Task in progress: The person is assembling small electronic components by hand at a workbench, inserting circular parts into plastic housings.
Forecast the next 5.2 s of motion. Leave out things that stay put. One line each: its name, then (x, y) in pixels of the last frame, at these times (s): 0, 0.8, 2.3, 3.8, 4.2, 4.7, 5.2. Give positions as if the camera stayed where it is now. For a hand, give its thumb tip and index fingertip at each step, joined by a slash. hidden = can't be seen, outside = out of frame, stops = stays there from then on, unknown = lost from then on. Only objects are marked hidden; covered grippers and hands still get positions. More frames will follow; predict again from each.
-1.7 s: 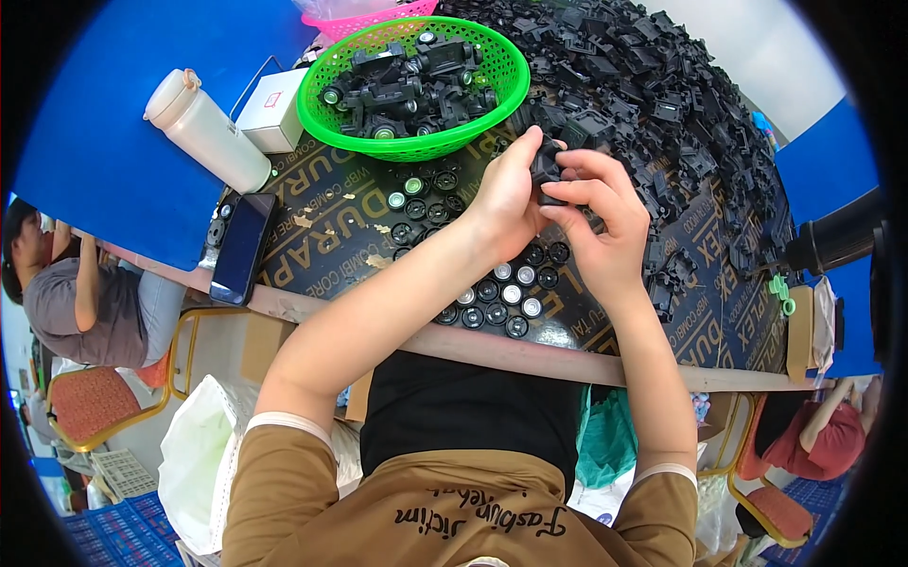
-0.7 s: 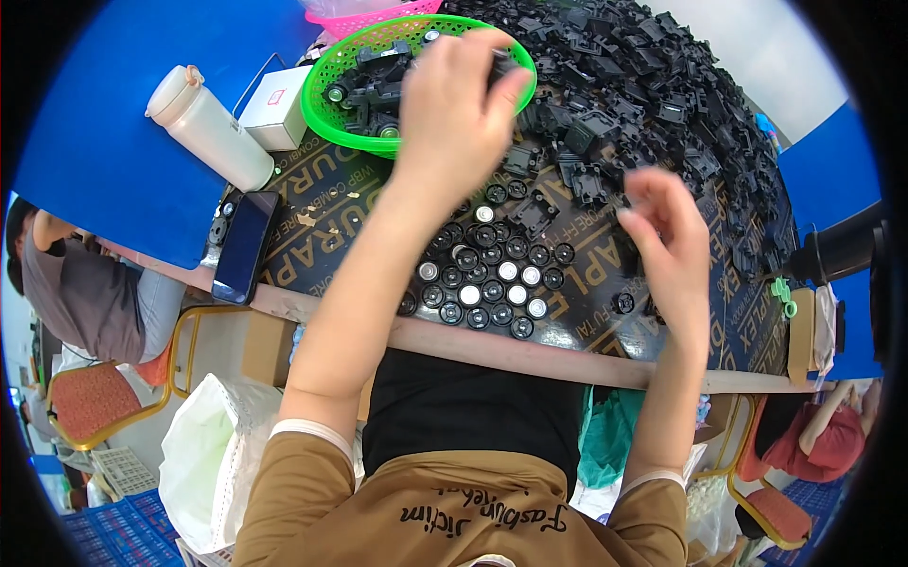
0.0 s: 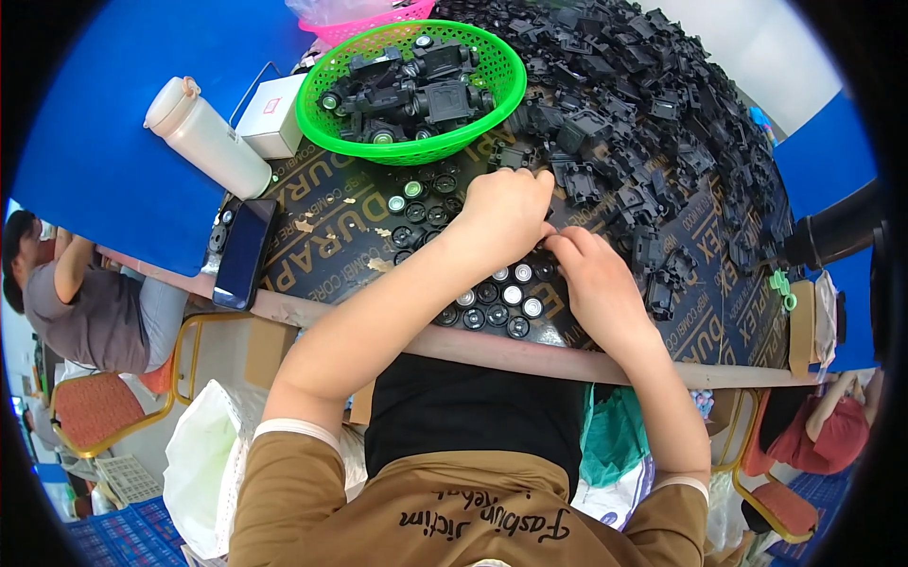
black plastic housing: (548, 213) (573, 182) (553, 168) (444, 96) stops
black plastic housing: hidden hidden hidden (546, 136) (534, 138) (555, 159) (555, 170)
round black wheel part: hidden (607, 193) (555, 137) hidden hidden hidden hidden
left hand: (547, 228)/(533, 193) (583, 204)/(595, 155) (531, 133)/(567, 144) (566, 167)/(552, 117) (557, 165)/(555, 123) (579, 195)/(573, 151) (573, 202)/(577, 149)
right hand: (577, 274)/(557, 244) (618, 176)/(603, 158) (560, 202)/(574, 181) (547, 231)/(545, 222) (583, 292)/(575, 280) (601, 174)/(599, 157) (600, 165)/(591, 148)

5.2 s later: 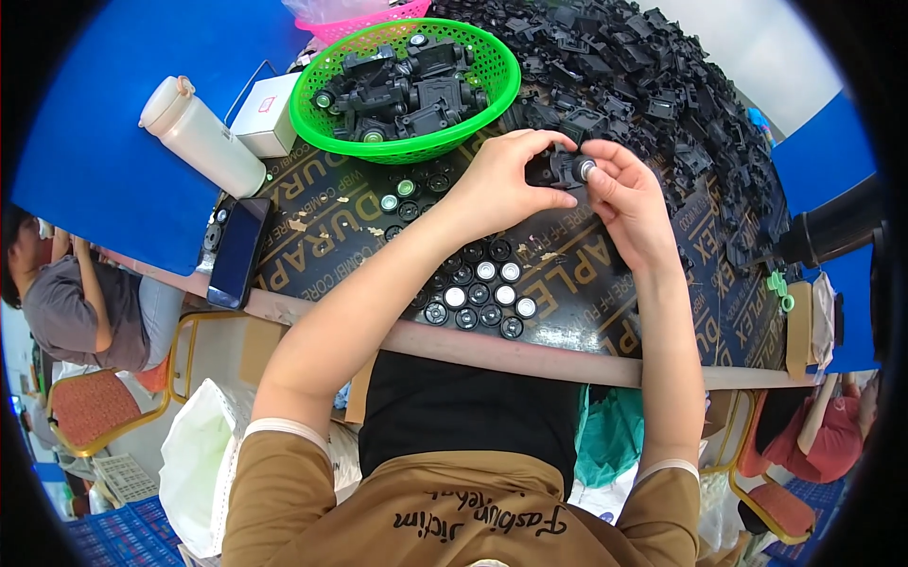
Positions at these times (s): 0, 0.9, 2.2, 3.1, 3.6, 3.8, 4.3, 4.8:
black plastic housing: (550, 169) (552, 194) (536, 163) (433, 69) (422, 88) stops
round black wheel part: (585, 169) (566, 194) (536, 132) hidden hidden hidden hidden hidden
round black wheel part: hidden hidden hidden hidden hidden hidden (528, 307) (594, 179)
left hand: (568, 201)/(572, 148) (547, 207)/(584, 167) (508, 122)/(540, 133) (451, 78)/(453, 42) (539, 183)/(567, 166) (530, 196)/(552, 181) (544, 217)/(559, 180) (578, 204)/(586, 151)
right hand: (595, 165)/(587, 147) (569, 189)/(566, 180) (535, 205)/(552, 186) (521, 196)/(503, 170) (544, 229)/(532, 208) (564, 251)/(553, 230) (545, 324)/(532, 304) (610, 170)/(592, 166)

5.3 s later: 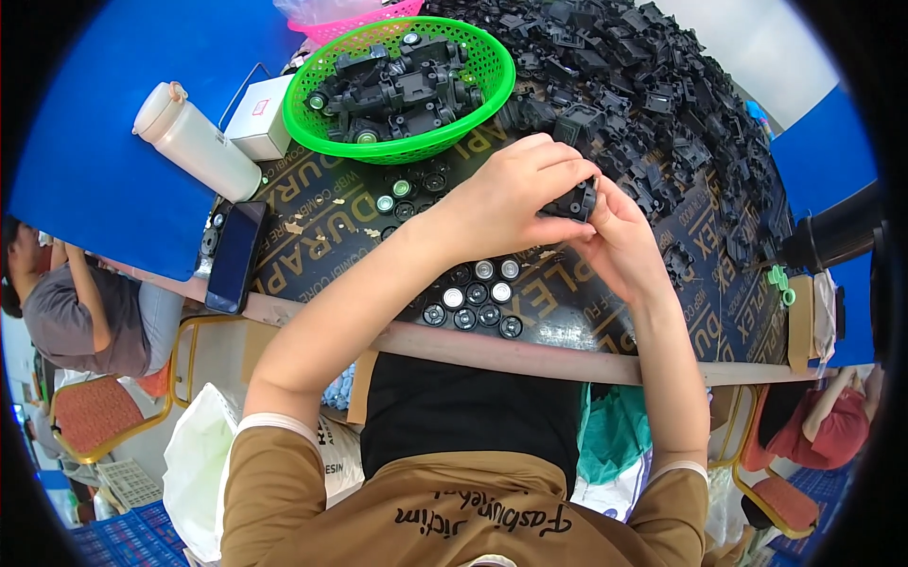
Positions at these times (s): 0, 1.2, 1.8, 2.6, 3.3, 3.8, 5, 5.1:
black plastic housing: (569, 203) (545, 171) (423, 22) (375, 82) stops
black plastic housing: hidden hidden hidden hidden (527, 140) (534, 149) (581, 182) (584, 183)
round black wheel part: hidden hidden hidden hidden hidden (588, 212) (602, 188) (605, 190)
left hand: (582, 229)/(598, 174) (527, 126)/(545, 124) (446, 33)/(445, 6) (572, 129)/(610, 98) (566, 165)/(543, 138) (544, 123)/(554, 113) (593, 214)/(597, 150) (591, 219)/(599, 158)
right hand: (595, 180)/(571, 184) (556, 205)/(574, 158) (510, 276)/(501, 246) (500, 280)/(497, 251) (507, 245)/(519, 234) (607, 183)/(579, 192) (609, 190)/(609, 161) (611, 196)/(609, 167)

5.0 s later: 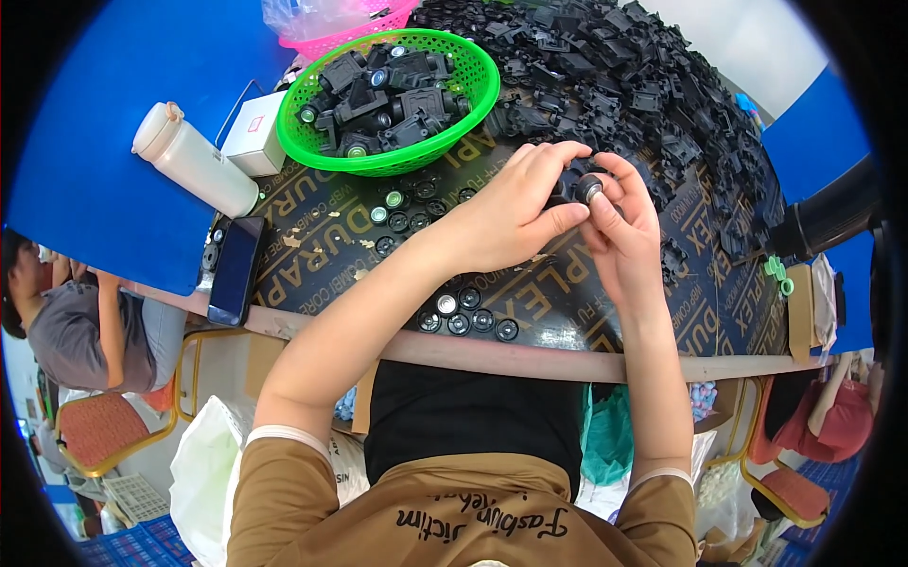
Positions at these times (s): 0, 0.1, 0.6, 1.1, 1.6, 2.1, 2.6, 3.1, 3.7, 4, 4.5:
black plastic housing: (569, 184) (572, 185) (564, 214) (552, 159) (526, 171) (538, 184) (549, 192) (426, 67) hidden hidden hidden
round black wheel part: (590, 189) (593, 191) (578, 214) (556, 151) hidden hidden hidden hidden hidden hidden hidden
round black wheel part: hidden hidden hidden (576, 210) (579, 201) (549, 224) (553, 216) hidden hidden hidden hidden
left hand: (581, 215)/(583, 152) (580, 221)/(586, 159) (570, 237)/(594, 185) (575, 165)/(572, 136) (508, 129)/(539, 142) (520, 137)/(551, 153) (534, 141)/(555, 143) (430, 76)/(424, 42) (568, 174)/(574, 144) (557, 162)/(570, 135) (529, 120)/(532, 137)
right hand: (597, 191)/(596, 162) (599, 196)/(597, 167) (579, 208)/(575, 186) (580, 191)/(582, 181) (570, 202)/(561, 180) (547, 230)/(554, 214) (552, 220)/(562, 173) (513, 237)/(502, 200) (505, 246)/(483, 222) (510, 247)/(495, 231) (532, 219)/(518, 212)

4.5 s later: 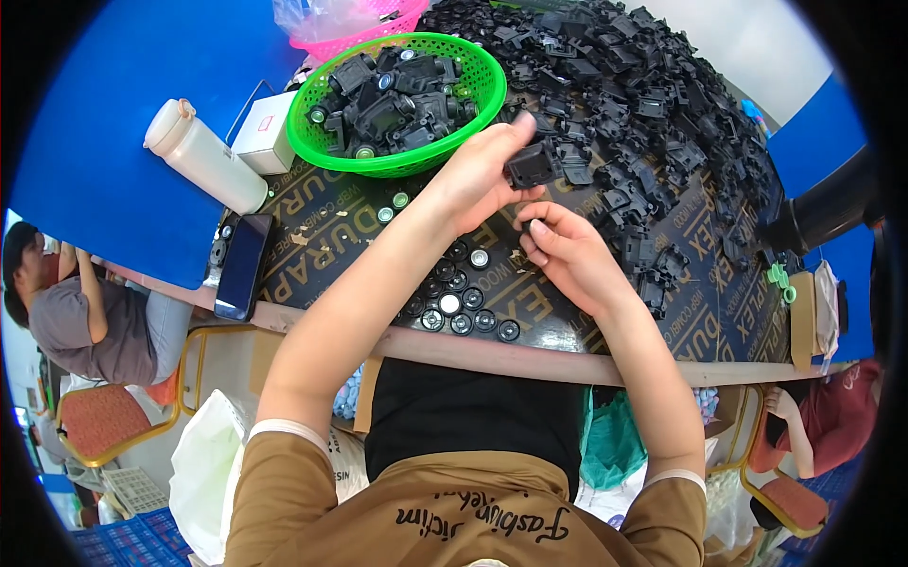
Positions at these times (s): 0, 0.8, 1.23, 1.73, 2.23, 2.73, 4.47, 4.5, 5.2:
black plastic housing: (531, 166) (551, 194) (546, 196) (549, 209) (565, 196) (543, 149) (377, 115) stops
round black wheel part: (529, 227) (583, 211) (580, 217) (564, 231) (576, 213) hidden hidden hidden hidden
round black wheel part: hidden (615, 213) (618, 220) (595, 231) (598, 216) (599, 195) hidden hidden hidden
left hand: (532, 125)/(535, 142) (568, 173)/(569, 175) (559, 167)/(554, 172) (574, 198)/(561, 191) (565, 169)/(587, 168) (565, 178)/(570, 138) (575, 163)/(584, 148) (575, 162)/(583, 144) (574, 177)/(596, 157)
right hand: (535, 222)/(521, 215) (586, 214)/(596, 189) (575, 228)/(594, 208) (558, 244)/(572, 198) (573, 214)/(594, 181) (591, 200)/(607, 164) (489, 269)/(468, 234) (488, 270)/(468, 234) (477, 271)/(471, 232)

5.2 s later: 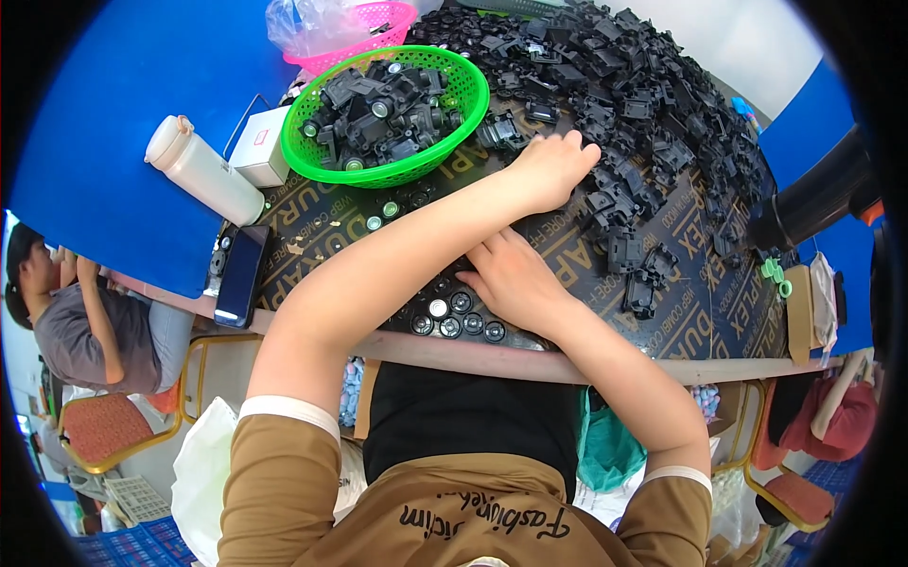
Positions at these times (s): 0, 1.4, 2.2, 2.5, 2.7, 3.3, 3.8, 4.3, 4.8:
black plastic housing: hidden (519, 181) (531, 206) (532, 214) (531, 220) (530, 193) (477, 165) (499, 196) (518, 221)
round black wheel part: hidden (553, 203) (564, 209) (559, 220) (554, 221) (546, 189) hidden hidden hidden
round black wheel part: hidden hidden hidden hidden hidden hidden (497, 323) (522, 245) (521, 243)
left hand: (561, 181)/(582, 161) (541, 199)/(533, 178) (546, 240)/(550, 179) (551, 252)/(555, 193) (552, 258)/(552, 198) (551, 221)/(549, 152) (463, 119)/(498, 135) (482, 151)/(513, 166) (496, 167)/(519, 172)
right hand: (466, 276)/(459, 238) (559, 203)/(540, 192) (569, 206)/(562, 196) (567, 217)/(567, 193) (562, 218)/(555, 189) (549, 195)/(539, 184) (501, 340)/(496, 313) (517, 250)/(519, 229) (519, 248)/(523, 213)

